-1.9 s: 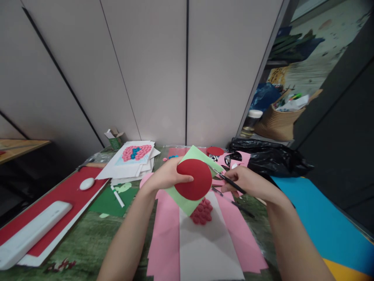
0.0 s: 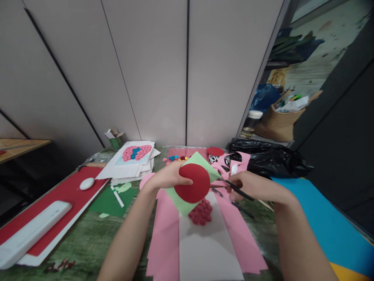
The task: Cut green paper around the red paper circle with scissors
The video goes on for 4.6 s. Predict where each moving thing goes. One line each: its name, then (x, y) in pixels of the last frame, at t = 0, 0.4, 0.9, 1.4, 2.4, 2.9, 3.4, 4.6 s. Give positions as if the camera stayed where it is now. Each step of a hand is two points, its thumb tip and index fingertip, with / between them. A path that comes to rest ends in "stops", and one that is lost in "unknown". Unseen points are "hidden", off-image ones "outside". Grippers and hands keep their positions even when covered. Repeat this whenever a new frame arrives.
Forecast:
light green paper with red paper circle: (192, 183) (200, 189) (202, 183) (209, 162) (209, 164) (192, 152) (196, 155) (194, 155)
black-handled scissors: (230, 184) (228, 169) (223, 171) (244, 159) (250, 159) (244, 171) (231, 173) (227, 170)
left hand: (192, 183)/(198, 174) (199, 189)/(205, 178) (199, 181)/(204, 168) (199, 160)/(198, 153) (202, 164)/(199, 157) (187, 153)/(180, 139) (188, 156)/(183, 141) (188, 155)/(183, 144)
right hand: (230, 196)/(234, 196) (219, 180)/(218, 172) (212, 178)/(210, 173) (225, 161)/(224, 155) (231, 157)/(232, 154) (238, 183)/(232, 183) (226, 185)/(224, 195) (221, 181)/(227, 191)

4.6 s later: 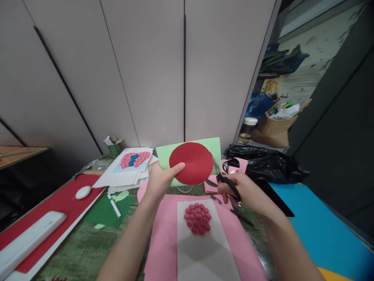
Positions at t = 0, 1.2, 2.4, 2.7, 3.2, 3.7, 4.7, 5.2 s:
light green paper with red paper circle: (191, 162) (192, 165) (192, 167) (193, 170) (191, 170) (191, 171) (193, 176) (192, 176)
left hand: (185, 163)/(181, 152) (185, 166)/(183, 157) (185, 167)/(184, 160) (187, 169)/(185, 163) (185, 169)/(184, 163) (185, 170)/(185, 165) (187, 174)/(187, 168) (186, 175)/(185, 169)

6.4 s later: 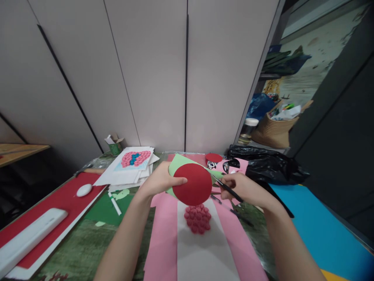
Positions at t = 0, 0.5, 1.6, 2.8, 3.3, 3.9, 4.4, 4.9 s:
light green paper with red paper circle: (192, 182) (192, 182) (192, 184) (191, 186) (190, 184) (200, 202) (205, 179) (205, 172)
black-handled scissors: (223, 185) (223, 186) (222, 187) (223, 188) (233, 190) (218, 182) (229, 170) (235, 166)
left hand: (187, 180)/(188, 175) (186, 180)/(188, 176) (187, 182)/(190, 176) (186, 184)/(190, 177) (185, 182)/(188, 175) (195, 198)/(205, 189) (196, 171)/(185, 144) (205, 177)/(200, 182)
right hand: (218, 195)/(231, 194) (219, 192)/(231, 196) (221, 193)/(226, 196) (219, 195)/(233, 196) (234, 204)/(235, 201) (212, 195)/(215, 190) (217, 179)/(228, 181) (219, 173)/(226, 175)

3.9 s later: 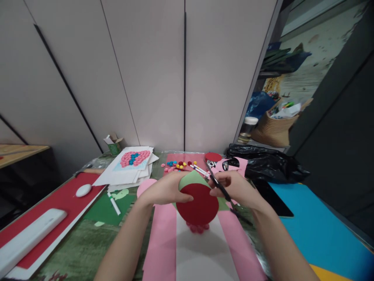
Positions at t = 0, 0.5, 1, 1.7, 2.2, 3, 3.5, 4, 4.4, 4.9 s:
light green paper with red paper circle: (197, 201) (202, 179) (202, 171) (189, 164) (180, 158) (185, 163) (184, 163) stops
black-handled scissors: (215, 181) (226, 169) (232, 165) (249, 161) (217, 179) (217, 177) (216, 178) stops
left hand: (191, 198)/(202, 188) (192, 170)/(181, 143) (202, 177)/(197, 181) (186, 165)/(186, 167) (178, 159)/(178, 158) (183, 164)/(182, 169) (182, 164)/(181, 167) (181, 164)/(180, 167) (182, 166)/(176, 175) (181, 166)/(174, 175)
right hand: (209, 195)/(212, 190) (213, 178)/(225, 180) (215, 172)/(223, 174) (231, 163)/(230, 166) (212, 190)/(219, 201) (212, 186)/(218, 197) (209, 185)/(218, 196) (209, 186)/(216, 196) (208, 186)/(216, 195) (205, 187)/(212, 193)

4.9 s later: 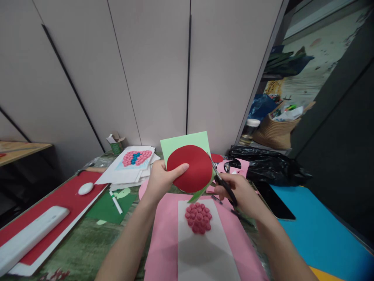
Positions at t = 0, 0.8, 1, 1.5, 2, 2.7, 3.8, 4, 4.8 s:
light green paper with red paper circle: (189, 165) (188, 164) (188, 164) (192, 172) (191, 173) (190, 175) (191, 180) (190, 180) (189, 185)
black-handled scissors: (219, 178) (220, 179) (220, 179) (220, 180) (221, 181) (224, 184) (222, 186) (221, 187) (226, 190)
left hand: (187, 166)/(179, 175) (186, 166)/(180, 174) (186, 166)/(181, 173) (191, 171)/(187, 179) (189, 172)/(184, 179) (188, 174)/(177, 181) (191, 178)/(179, 184) (190, 179)/(182, 185) (188, 184)/(176, 188)
right hand: (211, 187)/(217, 194) (212, 188)/(223, 195) (214, 189)/(226, 195) (214, 190)/(223, 197) (213, 190)/(224, 197) (217, 193)/(238, 194) (217, 194)/(224, 197) (217, 195)/(226, 197) (224, 200)/(234, 204)

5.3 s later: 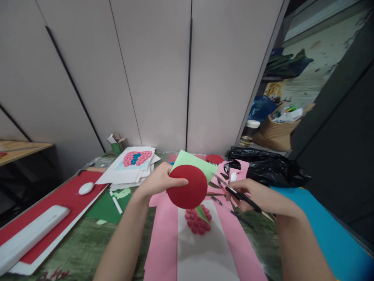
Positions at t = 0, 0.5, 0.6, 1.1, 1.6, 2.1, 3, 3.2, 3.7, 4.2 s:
light green paper with red paper circle: (188, 183) (197, 206) (197, 202) (201, 178) (184, 163) (186, 164) (188, 167) stops
black-handled scissors: (235, 192) (223, 183) (224, 182) (240, 167) (249, 179) (217, 187) (216, 182) stops
left hand: (187, 183)/(177, 187) (197, 205)/(184, 201) (197, 200)/(185, 200) (203, 176)/(199, 175) (183, 162)/(181, 158) (184, 161)/(183, 157) (187, 166)/(183, 165) (186, 165)/(183, 164) (185, 166)/(182, 164) (187, 167)/(184, 167)
right hand: (233, 207)/(233, 202) (210, 198)/(215, 182) (210, 193)/(216, 179) (217, 177)/(227, 167) (232, 192)/(228, 189) (214, 200)/(218, 212) (212, 185)/(216, 204) (211, 189)/(216, 204) (212, 194)/(218, 205) (212, 193)/(215, 202)

